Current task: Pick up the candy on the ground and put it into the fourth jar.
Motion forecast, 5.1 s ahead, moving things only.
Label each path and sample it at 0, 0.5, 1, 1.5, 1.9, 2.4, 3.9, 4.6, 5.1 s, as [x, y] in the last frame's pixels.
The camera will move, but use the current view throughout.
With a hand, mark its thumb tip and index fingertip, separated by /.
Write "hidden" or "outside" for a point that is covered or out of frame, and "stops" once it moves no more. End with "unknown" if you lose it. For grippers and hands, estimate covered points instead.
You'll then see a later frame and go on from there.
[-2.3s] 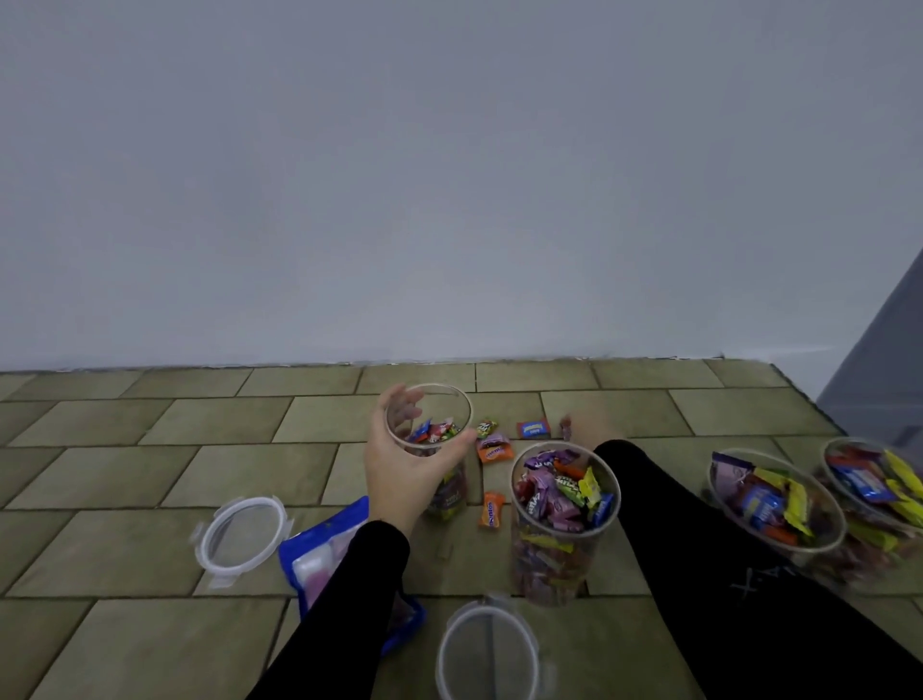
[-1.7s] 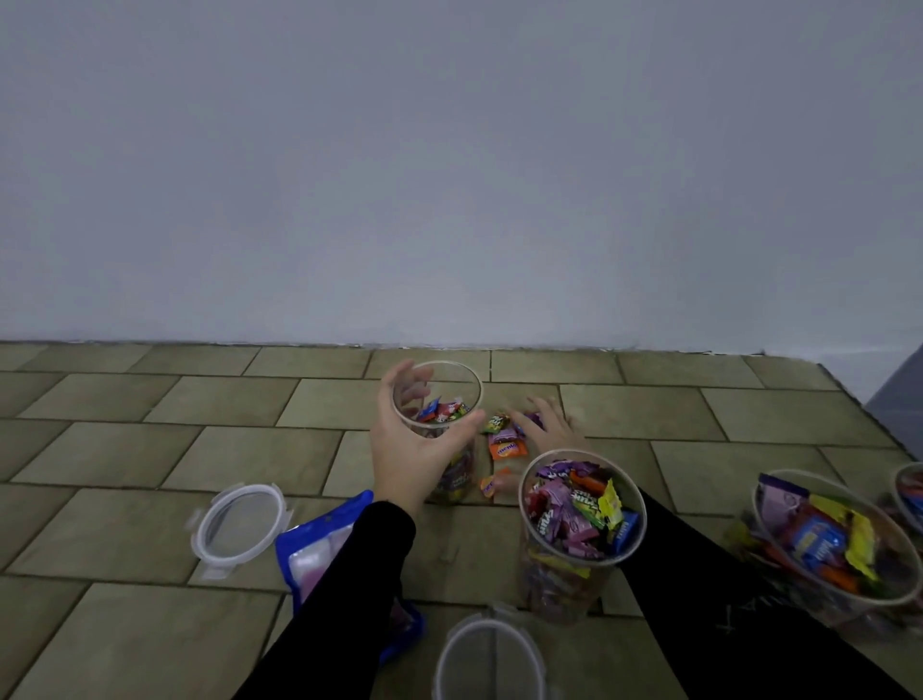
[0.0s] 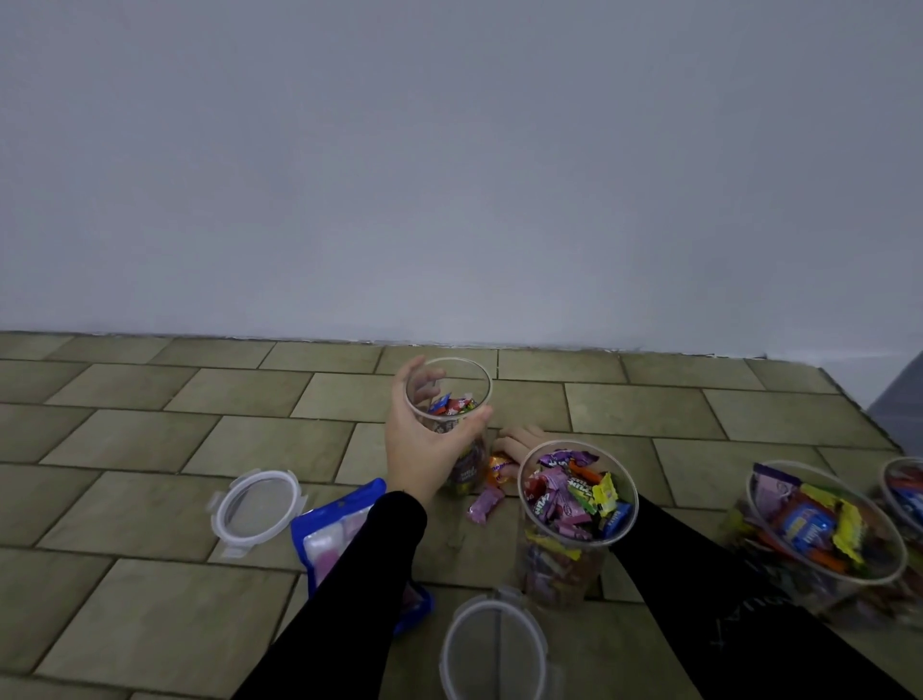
handful of wrapped candies: hidden hidden [504, 451] [508, 439] [535, 420] [537, 346] [442, 436] hidden hidden
left hand: [489, 411]/[430, 358] [489, 410]/[431, 357] [484, 409]/[424, 357] [485, 410]/[426, 357] [485, 413]/[423, 360] [493, 428]/[438, 376] [494, 443]/[443, 385] [520, 344]/[520, 321] outside

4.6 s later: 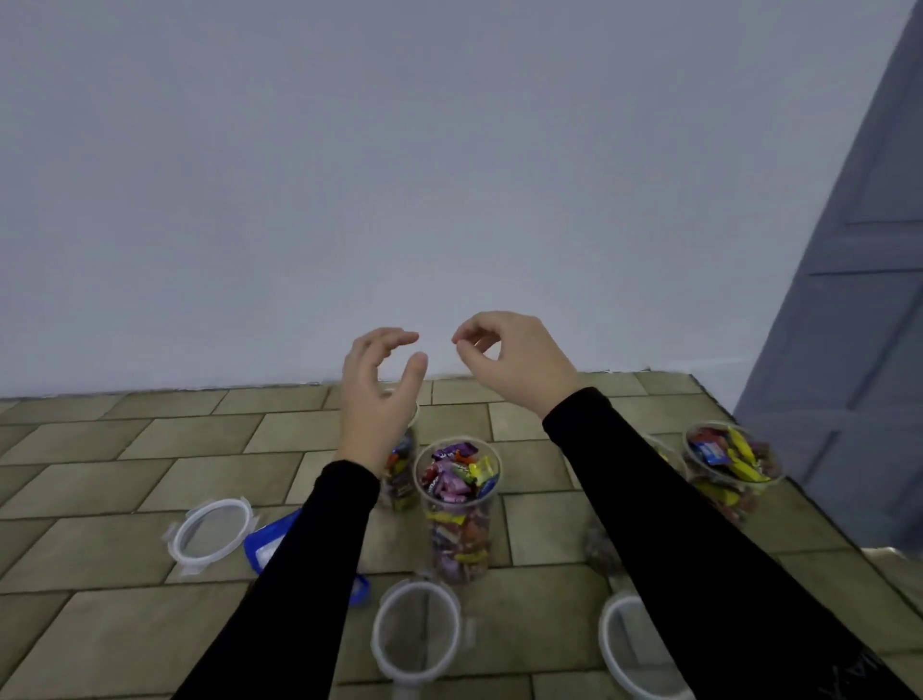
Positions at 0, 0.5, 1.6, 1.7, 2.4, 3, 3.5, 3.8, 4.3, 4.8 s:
small blue-purple wrapped candy: hidden hidden [721, 505] [714, 501] [734, 453] [760, 443] hidden hidden hidden hidden
left hand: [425, 357]/[424, 341] [734, 471]/[749, 481] [709, 523]/[713, 488] [713, 521]/[711, 504] [723, 449]/[732, 437] [768, 443]/[771, 439] [778, 433]/[759, 422] [797, 443]/[811, 448] [783, 425]/[781, 424] [568, 384]/[572, 377]
right hand: [461, 341]/[453, 345] [715, 451]/[696, 380] [766, 495]/[789, 418] [767, 493]/[792, 417] [757, 484]/[818, 418] [739, 488]/[767, 447] [733, 481]/[768, 428] [740, 483]/[764, 441] [737, 476]/[781, 416] [591, 424]/[587, 381]

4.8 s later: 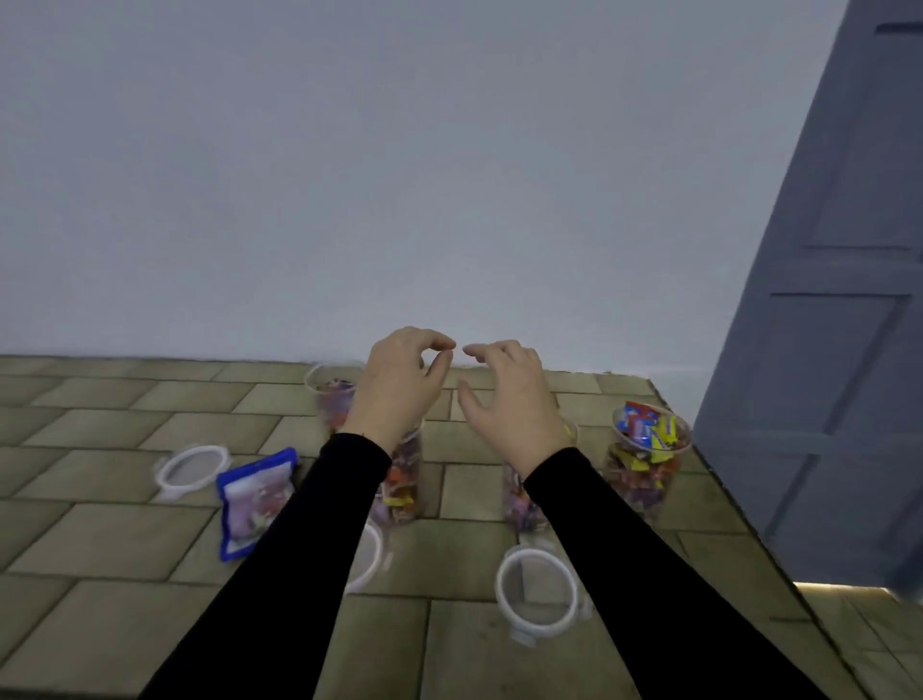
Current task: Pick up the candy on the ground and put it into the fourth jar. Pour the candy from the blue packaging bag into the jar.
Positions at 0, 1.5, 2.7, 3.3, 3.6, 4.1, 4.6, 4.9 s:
blue candy packaging bag: [258, 502] [257, 519] [242, 481] [245, 487] [239, 482] [240, 465] [232, 459] [248, 449]
left hand: [446, 348]/[454, 344] [209, 486]/[208, 499] [235, 440]/[234, 449] [231, 444]/[237, 449] [219, 438]/[216, 446] [218, 429]/[212, 431] [252, 486]/[243, 410] [266, 479]/[249, 410]
right hand: [460, 380]/[464, 347] [267, 501]/[271, 482] [243, 430]/[236, 453] [240, 443]/[250, 458] [234, 436]/[244, 454] [253, 429]/[264, 431] [265, 412]/[260, 432] [270, 382]/[250, 407]

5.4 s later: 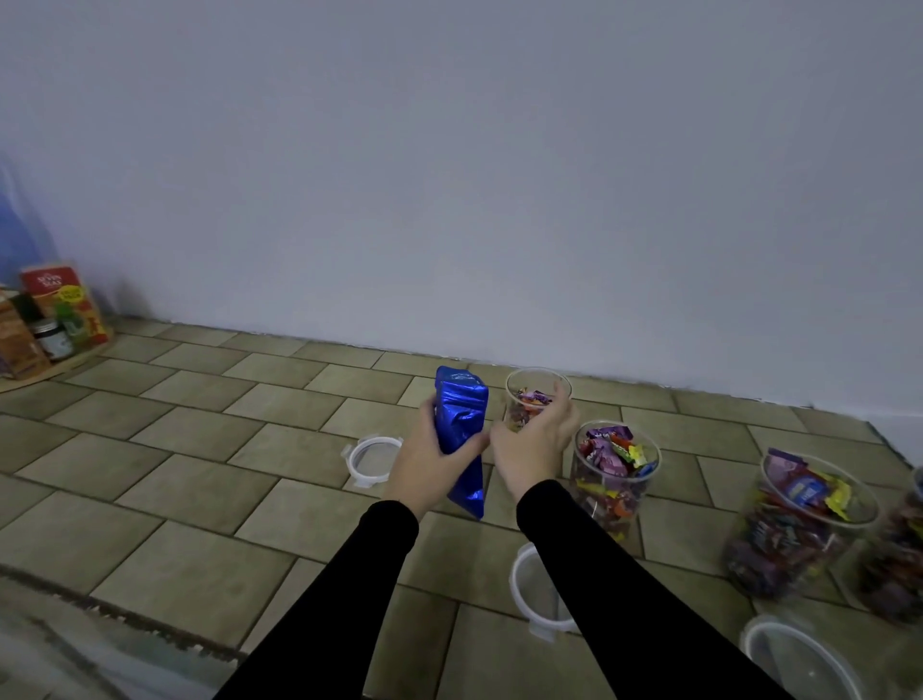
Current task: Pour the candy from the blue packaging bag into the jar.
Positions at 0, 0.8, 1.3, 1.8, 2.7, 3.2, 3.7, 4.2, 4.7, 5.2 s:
blue candy packaging bag: [461, 437] [454, 364] [476, 348] [491, 338] [480, 324] [497, 325] [494, 320] [491, 312] [452, 346] [430, 485]
left hand: [491, 432]/[455, 396] [488, 393]/[459, 338] [478, 370]/[507, 329] [498, 368]/[520, 340] [488, 343]/[513, 316] [503, 359]/[534, 333] [497, 352]/[523, 323] [496, 338]/[529, 308] [456, 369]/[461, 329] [436, 490]/[434, 475]
right hand: [501, 427]/[555, 382] [495, 421]/[555, 392] [489, 428]/[541, 396] [493, 433]/[536, 398] [484, 436]/[535, 400] [490, 435]/[533, 403] [490, 435]/[534, 400] [492, 439]/[535, 400] [494, 438]/[544, 398] [493, 440]/[545, 404]

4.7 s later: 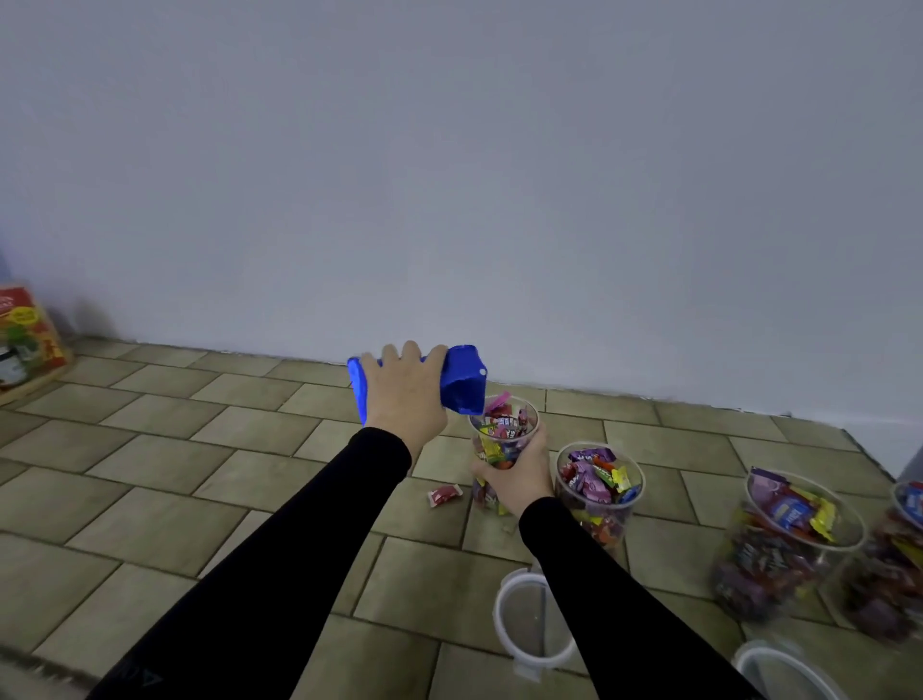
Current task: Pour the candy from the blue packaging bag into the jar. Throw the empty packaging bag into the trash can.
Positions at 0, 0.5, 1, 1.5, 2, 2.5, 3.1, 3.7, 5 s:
blue candy packaging bag: [418, 384] [399, 533] [376, 543] [376, 543] [376, 543] [376, 543] [376, 543] [315, 571] [244, 509]
small red wrapped candy: [444, 495] [444, 495] [452, 494] [474, 453] [499, 404] hidden hidden hidden hidden
left hand: [431, 394]/[436, 351] [413, 522]/[412, 504] [453, 478]/[445, 470] [443, 459]/[440, 465] [516, 394]/[516, 391] [523, 407]/[527, 412] [360, 496]/[353, 500] [348, 530]/[334, 560] [279, 483]/[280, 508]
right hand: [473, 464]/[524, 419] [471, 467]/[525, 426] [471, 465]/[533, 419] [476, 468]/[533, 421] [470, 470]/[518, 432] [469, 471]/[523, 430] [431, 505]/[450, 492] [404, 502]/[392, 519] [380, 477]/[391, 509]

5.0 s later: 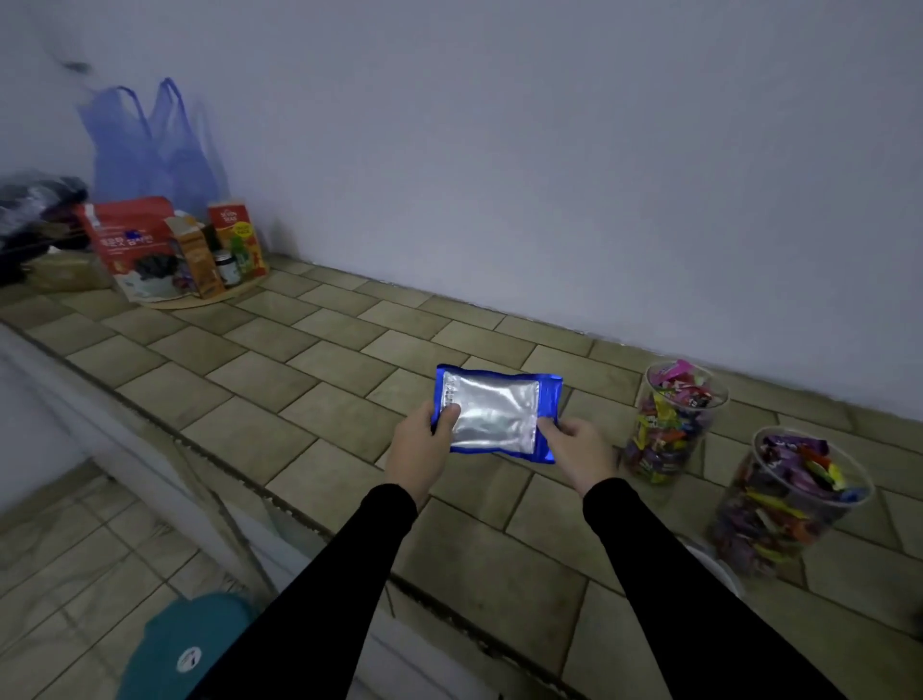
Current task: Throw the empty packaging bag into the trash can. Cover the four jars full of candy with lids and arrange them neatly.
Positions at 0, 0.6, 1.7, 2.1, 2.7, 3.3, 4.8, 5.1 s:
blue candy packaging bag: [496, 413] [358, 489] outside outside [39, 582] [132, 674] hidden hidden
left hand: [452, 405]/[450, 427] [295, 464]/[299, 481] outside outside [31, 624]/[38, 643] outside [24, 474]/[42, 481] [119, 349]/[133, 364]
right hand: [542, 419]/[547, 450] [412, 438]/[412, 455] [108, 514]/[121, 533] [115, 512]/[128, 523] [148, 553]/[159, 560] [200, 645]/[219, 650] [112, 482]/[124, 459] [191, 376]/[200, 357]

